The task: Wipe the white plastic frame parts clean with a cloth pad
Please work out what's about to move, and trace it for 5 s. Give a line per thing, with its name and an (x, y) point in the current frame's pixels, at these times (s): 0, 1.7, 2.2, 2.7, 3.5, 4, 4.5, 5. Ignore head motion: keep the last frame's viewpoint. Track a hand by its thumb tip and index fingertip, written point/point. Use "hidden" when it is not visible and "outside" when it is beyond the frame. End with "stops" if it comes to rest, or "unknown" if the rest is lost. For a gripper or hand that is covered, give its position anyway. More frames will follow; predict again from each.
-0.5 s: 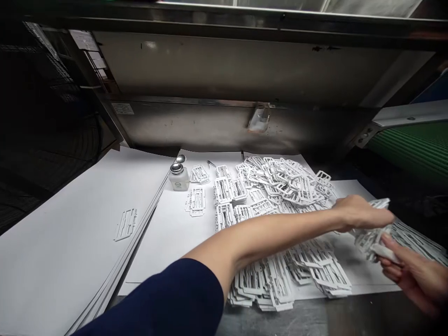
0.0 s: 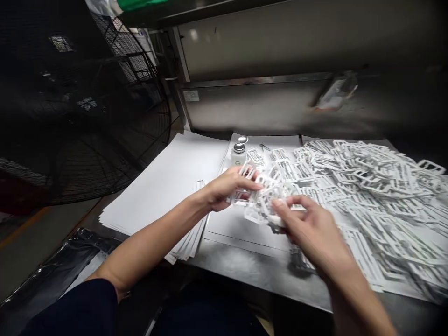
white cloth pad: hidden hidden (249, 287) (288, 274) (276, 258) (250, 253) (250, 254) (255, 285)
bunch of white plastic frames: (265, 194) (236, 204) stops
white plastic frame: hidden (234, 265) (221, 250) (223, 249) (223, 240) (229, 250) (229, 250) (228, 241)
white plastic frame: hidden hidden (239, 268) (236, 268) (234, 265) (232, 279) (231, 279) (238, 267)
left hand: (270, 190)/(263, 181) (245, 284)/(250, 282) (238, 246)/(240, 250) (238, 246)/(238, 249) (238, 243)/(238, 248) (240, 257)/(240, 263) (240, 261)/(238, 264) (243, 244)/(239, 247)

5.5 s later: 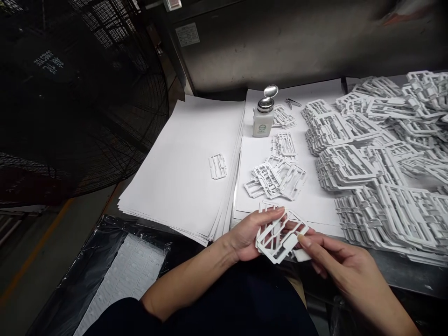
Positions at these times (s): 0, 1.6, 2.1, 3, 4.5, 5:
white cloth pad: (302, 254) (310, 272) (298, 274) (340, 234) hidden (335, 254)
white plastic frame: (270, 227) (263, 218) (265, 223) (268, 245) (278, 235) (280, 238)
white plastic frame: (283, 237) (277, 227) (293, 236) (287, 241) hidden (292, 247)
left hand: (284, 209)/(302, 228) (275, 206)/(287, 210) (271, 196)/(288, 211) (281, 218)/(306, 232) (278, 203)/(302, 211) (287, 207)/(308, 223)
right hand: (299, 240)/(295, 247) (303, 274)/(300, 263) (300, 267)/(300, 269) (337, 236)/(340, 219) unknown

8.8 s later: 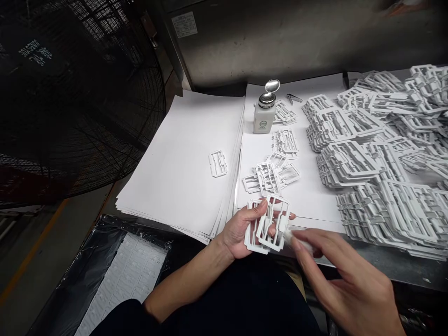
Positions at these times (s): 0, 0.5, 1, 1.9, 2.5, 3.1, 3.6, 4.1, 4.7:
white cloth pad: (298, 243) (300, 258) (302, 256) (292, 267) (295, 266) hidden hidden (304, 210) (294, 232)
white plastic frame: (256, 227) (257, 225) (256, 224) (256, 222) (258, 225) (257, 227) (261, 219) (258, 243) (254, 226)
white plastic frame: (258, 227) (259, 225) (258, 224) (258, 222) (260, 225) (259, 226) (263, 219) (260, 243) (256, 226)
white plastic frame: (273, 222) (274, 221) (272, 220) (278, 217) (282, 221) (278, 223) (280, 223) (273, 233) (272, 223)
left hand: (266, 200)/(285, 207) (266, 200)/(287, 210) (264, 199)/(285, 209) (265, 201)/(278, 197) (271, 210)/(278, 194) (277, 216)/(280, 199) (288, 215)/(273, 195) (267, 208)/(293, 220) (267, 205)/(284, 207)
right hand: (299, 248)/(295, 236) (301, 264)/(296, 256) (298, 260)/(295, 253) (293, 254)/(285, 241) (295, 249)/(287, 242) unknown

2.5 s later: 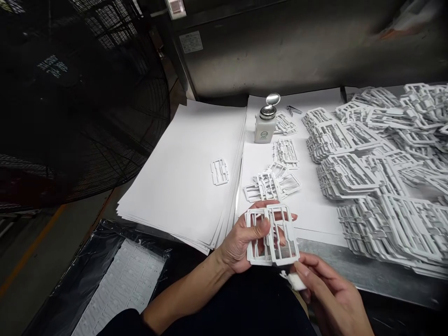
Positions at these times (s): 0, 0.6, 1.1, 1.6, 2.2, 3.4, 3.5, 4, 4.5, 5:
white cloth pad: (296, 281) hidden hidden (305, 223) (295, 245) (293, 256) (287, 248) (268, 108) (267, 106) (266, 96)
white plastic frame: (258, 237) (258, 238) (261, 231) (259, 255) (255, 237) (253, 228) (245, 226) (212, 217) (212, 212) (208, 205)
white plastic frame: (260, 237) (260, 238) (264, 230) (261, 255) (257, 237) (255, 228) (247, 226) (214, 216) (213, 211) (209, 205)
white plastic frame: (283, 234) (281, 236) (283, 236) (274, 246) (273, 234) (269, 224) (261, 220) (226, 210) (225, 205) (221, 197)
left hand: (272, 221)/(279, 206) (278, 228)/(281, 211) (288, 227)/(274, 206) (267, 219)/(294, 233) (268, 215)/(285, 218) (260, 207)/(277, 208) (253, 201)/(270, 203) (216, 193)/(233, 194) (217, 188)/(231, 185) (210, 184)/(226, 181)

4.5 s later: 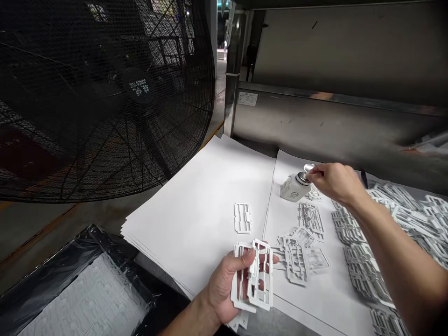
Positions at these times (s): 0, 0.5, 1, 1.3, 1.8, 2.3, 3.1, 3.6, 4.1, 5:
white cloth pad: (308, 174) (317, 171) (302, 321) outside outside (327, 297) outside outside (315, 317) outside
white plastic frame: (244, 277) (241, 267) (256, 281) (261, 284) (266, 287) (270, 305) (266, 295) (272, 299) (262, 279) (276, 291)
white plastic frame: (246, 277) (243, 267) (258, 281) (263, 285) (268, 287) (273, 306) (268, 295) (274, 299) (263, 279) (277, 291)
white plastic frame: (261, 274) (258, 262) (274, 275) (280, 281) (285, 285) (291, 307) (286, 294) (298, 309) (264, 278) (278, 290)
white plastic frame: (295, 260) (295, 260) (295, 260) (295, 260) (295, 260) (295, 260) (295, 260) (295, 260) (295, 260) (296, 287)
left hand: (255, 249)/(268, 249) (249, 242)/(264, 243) (268, 260)/(276, 250) (277, 265)/(281, 253) (282, 269)/(286, 255) (284, 279)/(298, 279) (280, 270)/(295, 275) (306, 298)/(286, 260) (279, 266)/(277, 244) (306, 289)/(295, 275)
right hand: (307, 171)/(313, 178) (324, 172)/(329, 177) (300, 325)/(300, 317) outside/(311, 332) outside/(311, 331) (321, 299)/(321, 290) outside outside (315, 298)/(309, 297) outside

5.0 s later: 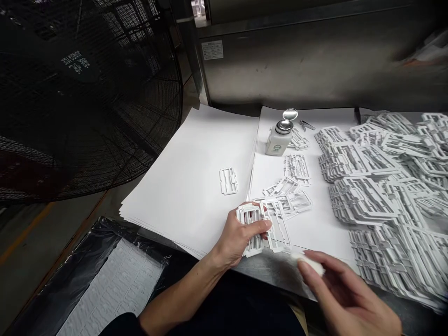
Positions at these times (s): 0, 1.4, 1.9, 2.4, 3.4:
white cloth pad: (309, 264) (292, 227) (292, 280) (290, 274) (286, 259)
white plastic frame: (250, 230) (258, 245) (256, 240) (261, 254) (261, 243)
white plastic frame: (251, 230) (258, 245) (257, 240) (263, 254) (261, 243)
white plastic frame: (252, 229) (260, 244) (258, 239) (264, 252) (262, 242)
white plastic frame: (276, 226) (286, 253) (287, 245) (272, 247) (265, 236)
left hand: (274, 222)/(268, 214) (287, 250)/(276, 232) (283, 236)/(273, 225) (267, 221)/(287, 230) (260, 210)/(277, 223)
right hand: (302, 262)/(306, 254) (294, 230)/(297, 220) (302, 275)/(294, 270) unknown

